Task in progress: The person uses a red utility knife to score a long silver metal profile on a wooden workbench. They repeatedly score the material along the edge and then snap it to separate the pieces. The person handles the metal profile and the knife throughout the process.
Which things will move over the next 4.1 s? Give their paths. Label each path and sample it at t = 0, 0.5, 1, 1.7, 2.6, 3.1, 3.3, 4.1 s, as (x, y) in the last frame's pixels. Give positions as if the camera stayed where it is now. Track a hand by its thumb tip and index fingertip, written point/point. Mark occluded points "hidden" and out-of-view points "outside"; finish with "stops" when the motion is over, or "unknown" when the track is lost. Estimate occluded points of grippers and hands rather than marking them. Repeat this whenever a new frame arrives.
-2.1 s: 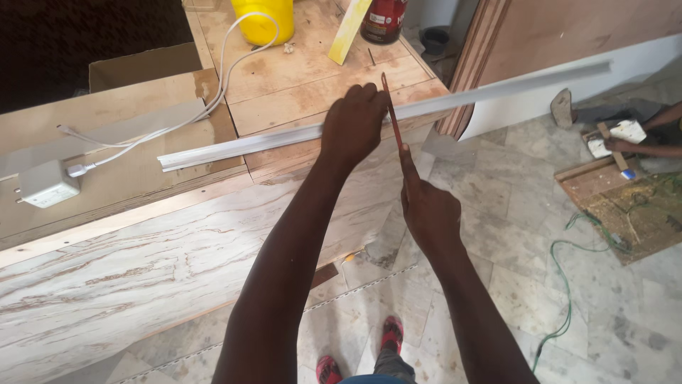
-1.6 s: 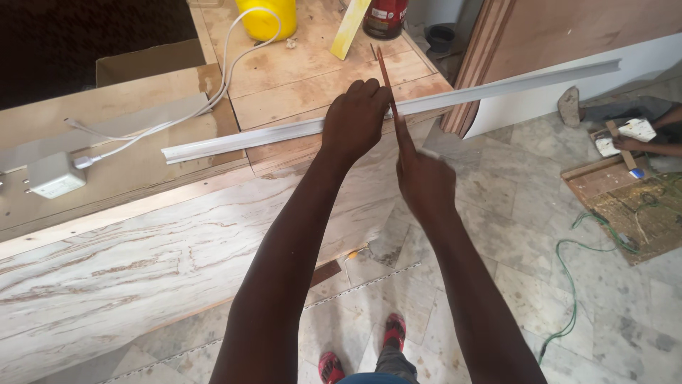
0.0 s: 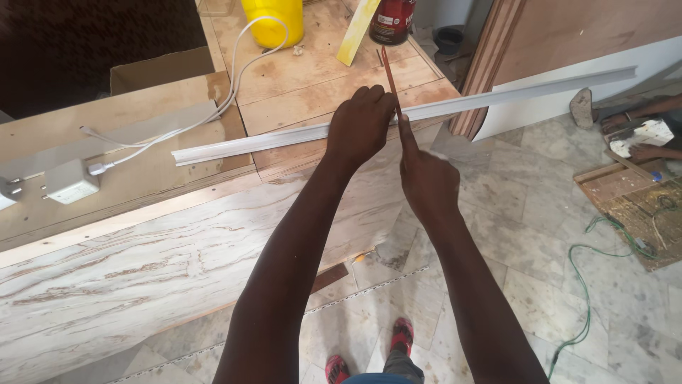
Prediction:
red hacksaw blade: (399, 110) (405, 138) (399, 108) (400, 129) (404, 131) (402, 121) (402, 122) (403, 138)
right hand: (406, 160)/(405, 116) (412, 189)/(414, 148) (404, 156)/(407, 113) (402, 178)/(405, 137) (410, 182)/(413, 140) (409, 169)/(411, 128) (409, 174)/(411, 133) (408, 186)/(410, 145)

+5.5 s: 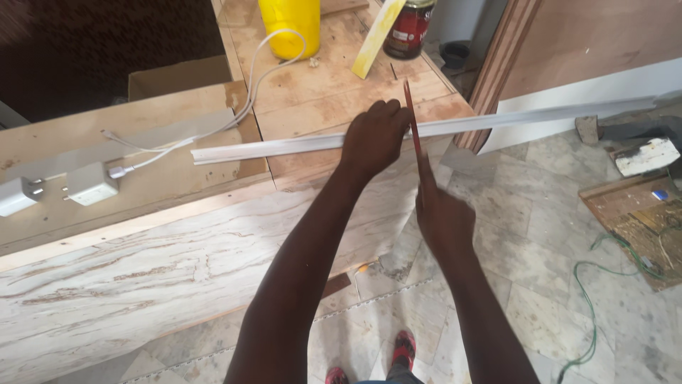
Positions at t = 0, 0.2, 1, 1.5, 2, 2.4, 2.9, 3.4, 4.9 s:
red hacksaw blade: (417, 144) (414, 124) (414, 127) (419, 153) (422, 183) (424, 180) (420, 175) (440, 143) (412, 131)
right hand: (420, 191)/(425, 150) (416, 168)/(421, 127) (417, 175)/(422, 134) (421, 204)/(428, 163) (419, 227)/(427, 209) (436, 214)/(424, 204) (423, 217)/(419, 195) (439, 200)/(452, 165) (427, 182)/(425, 140)

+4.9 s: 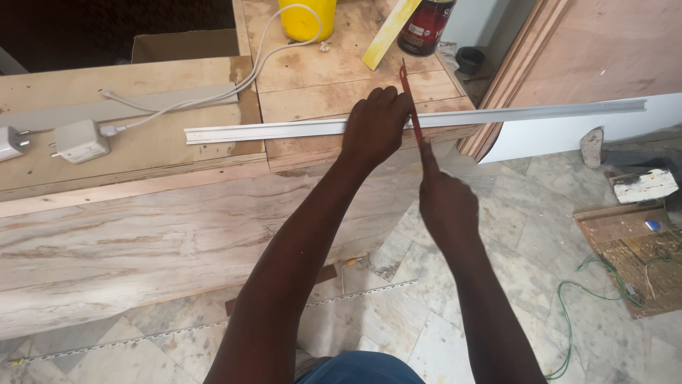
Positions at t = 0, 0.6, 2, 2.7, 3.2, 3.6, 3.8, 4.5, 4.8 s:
red hacksaw blade: (418, 130) (420, 146) (420, 145) (418, 149) (420, 147) (419, 143) (418, 141) (417, 139) (420, 149)
left hand: (403, 117)/(406, 114) (405, 121)/(405, 117) (400, 128)/(399, 128) (403, 133)/(400, 131) stops
right hand: (427, 185)/(430, 141) (425, 195)/(432, 152) (432, 198)/(431, 155) (417, 198)/(426, 160) (428, 195)/(434, 151) (424, 184)/(427, 143) (425, 184)/(426, 142) (417, 187)/(430, 149) (424, 185)/(432, 141)

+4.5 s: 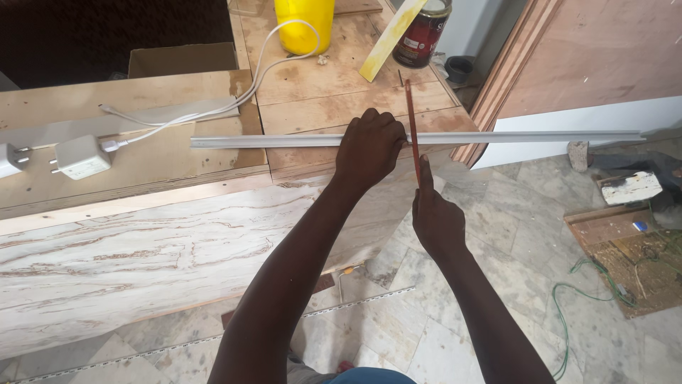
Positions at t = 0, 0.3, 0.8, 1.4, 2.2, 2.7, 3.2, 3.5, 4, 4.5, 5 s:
red hacksaw blade: (415, 148) (418, 158) (419, 157) (417, 155) (422, 167) (419, 153) (427, 177) (424, 175) (418, 154) stops
right hand: (416, 195)/(428, 158) (424, 193)/(430, 150) (424, 196)/(425, 149) (427, 199)/(427, 154) (434, 202)/(427, 156) (433, 191)/(428, 149) (440, 212)/(435, 169) (438, 208)/(431, 164) (425, 191)/(423, 150) (428, 198)/(427, 156) (430, 193)/(424, 152)

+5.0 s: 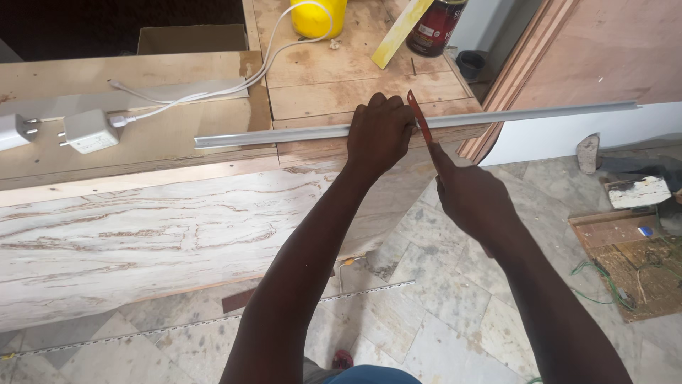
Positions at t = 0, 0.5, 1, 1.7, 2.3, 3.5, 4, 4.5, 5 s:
long silver metal profile: (420, 124) (422, 121) (422, 126) (415, 124) (422, 123) (426, 128) (431, 128) (433, 127) (427, 127)
red hacksaw blade: (430, 146) (432, 147) (428, 142) (427, 139) (453, 161) (428, 147) (434, 151) (429, 136) (433, 149)
right hand: (439, 183)/(435, 141) (441, 181)/(440, 142) (438, 177)/(435, 134) (434, 164)/(431, 125) (462, 202)/(464, 156) (443, 186)/(436, 141) (443, 189)/(440, 144) (434, 173)/(436, 132) (441, 185)/(442, 143)

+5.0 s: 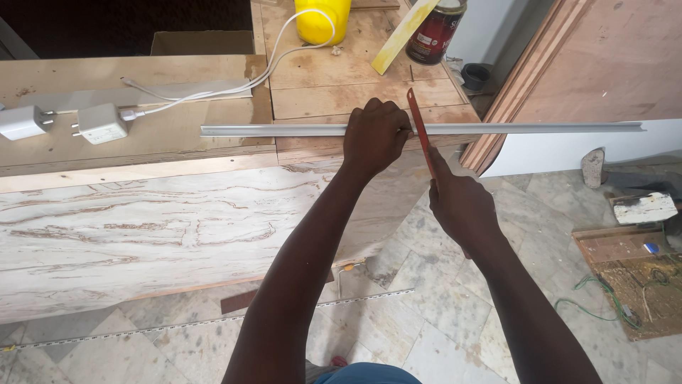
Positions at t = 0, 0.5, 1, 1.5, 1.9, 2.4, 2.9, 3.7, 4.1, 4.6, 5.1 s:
long silver metal profile: (421, 129) (433, 130) (487, 119) (493, 118) (496, 118) (487, 115) (485, 113) (489, 117) (487, 116) stops
red hacksaw blade: (426, 150) (433, 146) (497, 135) (498, 133) (498, 130) (503, 141) (497, 130) (491, 126) (493, 126) (495, 157) (489, 124)
left hand: (408, 134)/(404, 133) (420, 133)/(416, 133) (479, 121)/(482, 118) (480, 122)/(478, 120) (483, 123)/(479, 121) (476, 119)/(475, 118) (478, 118)/(477, 116) (476, 121)/(475, 120) stops
right hand: (433, 185)/(435, 144) (435, 178)/(440, 140) (501, 164)/(502, 126) (508, 164)/(504, 126) (505, 165)/(505, 124) (515, 170)/(512, 132) (503, 154)/(502, 119) (496, 165)/(500, 128) (495, 168)/(499, 130) (499, 195)/(505, 157) (492, 162)/(500, 126)

